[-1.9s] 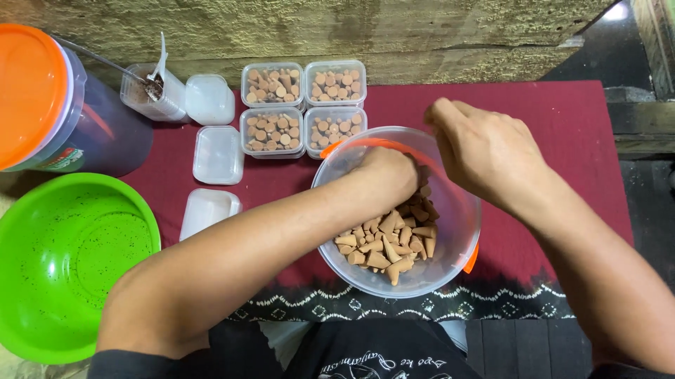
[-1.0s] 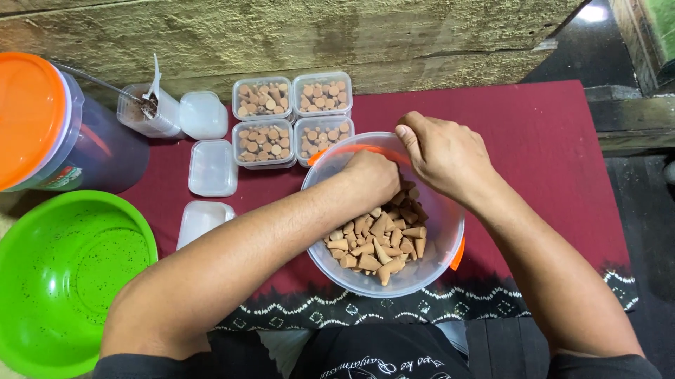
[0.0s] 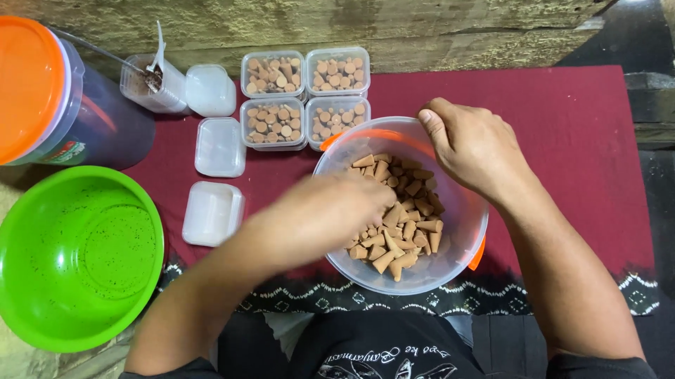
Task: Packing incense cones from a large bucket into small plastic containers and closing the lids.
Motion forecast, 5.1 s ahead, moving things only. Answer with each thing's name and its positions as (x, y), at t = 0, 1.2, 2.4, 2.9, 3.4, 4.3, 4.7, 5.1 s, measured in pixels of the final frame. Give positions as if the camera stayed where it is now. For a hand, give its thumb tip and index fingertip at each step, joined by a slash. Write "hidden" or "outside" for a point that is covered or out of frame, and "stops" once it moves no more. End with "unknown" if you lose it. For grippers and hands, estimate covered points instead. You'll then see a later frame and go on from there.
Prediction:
left hand: (374, 212)/(381, 213) (382, 168)/(377, 177) (374, 176)/(372, 182) (420, 222)/(426, 209) (374, 173)/(372, 172) (399, 162)/(391, 169) (388, 179)/(376, 177) (388, 177)/(373, 176)
right hand: (427, 114)/(425, 126) (428, 111)/(425, 127) (426, 112)/(429, 134) (427, 115)/(427, 133) (424, 113)/(434, 139) (425, 111)/(431, 136) (434, 107)/(432, 129) (434, 110)/(431, 128)

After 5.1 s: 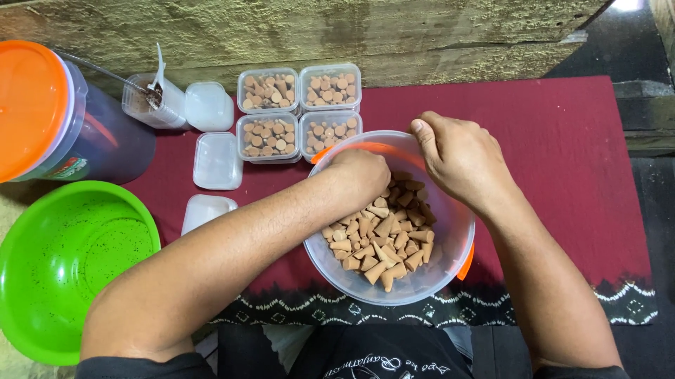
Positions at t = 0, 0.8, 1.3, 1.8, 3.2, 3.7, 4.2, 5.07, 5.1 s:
pile of tan incense cones: (382, 231) (384, 234) (390, 231) (372, 227) (365, 239) (352, 230) (369, 232) (366, 237) (366, 237)
left hand: (381, 188)/(366, 187) (390, 184)/(382, 187) (389, 221)/(407, 217) (335, 213)/(348, 204) (296, 188)/(313, 157) stops
right hand: (418, 124)/(417, 141) (416, 124)/(421, 147) (416, 125)/(418, 144) (415, 125)/(425, 147) (349, 206)/(341, 204) (387, 245)/(390, 244) (377, 197)/(375, 195) (369, 188)/(371, 188) (372, 188)/(373, 187)

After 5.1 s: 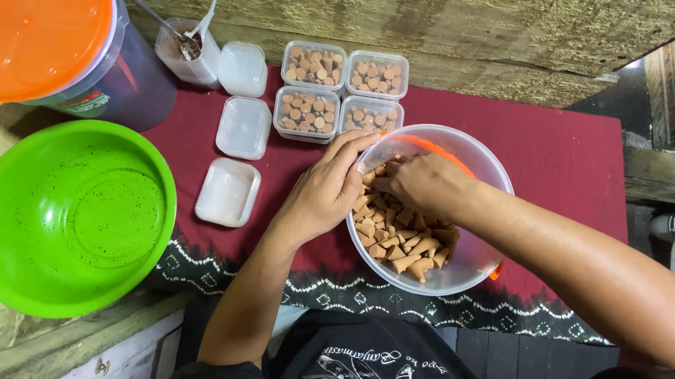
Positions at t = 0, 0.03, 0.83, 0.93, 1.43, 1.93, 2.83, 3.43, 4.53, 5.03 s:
right hand: (405, 180)/(404, 181) (407, 180)/(406, 180) (410, 190)/(409, 194) (404, 192)/(400, 193) (398, 187)/(395, 196) (427, 190)/(409, 178) (384, 199)/(374, 208) (390, 205)/(402, 206) (378, 201)/(382, 195) (383, 196)/(388, 195)

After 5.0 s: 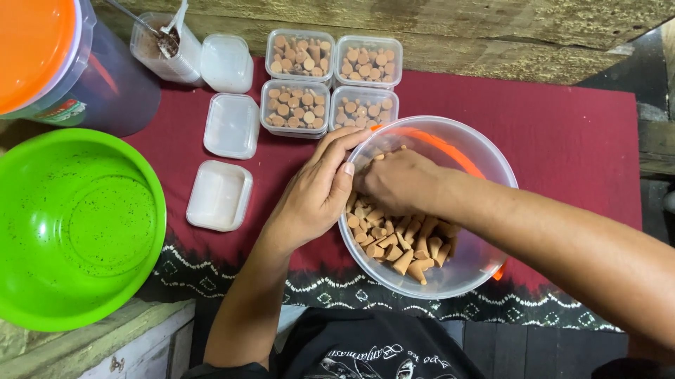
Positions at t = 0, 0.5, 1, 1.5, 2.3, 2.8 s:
pile of tan incense cones: (398, 227) (399, 228) (396, 227) (397, 227) (415, 222) (406, 220)
left hand: (346, 163)/(369, 133) (346, 164)/(369, 134) (346, 163)/(371, 133) (345, 163)/(367, 134) (415, 169)/(415, 172) (415, 181)/(405, 184)
right hand: (380, 192)/(386, 190) (362, 218)/(366, 208) (378, 193)/(385, 187) (370, 200)/(387, 190) (471, 117)/(456, 98) (474, 109)/(477, 127)

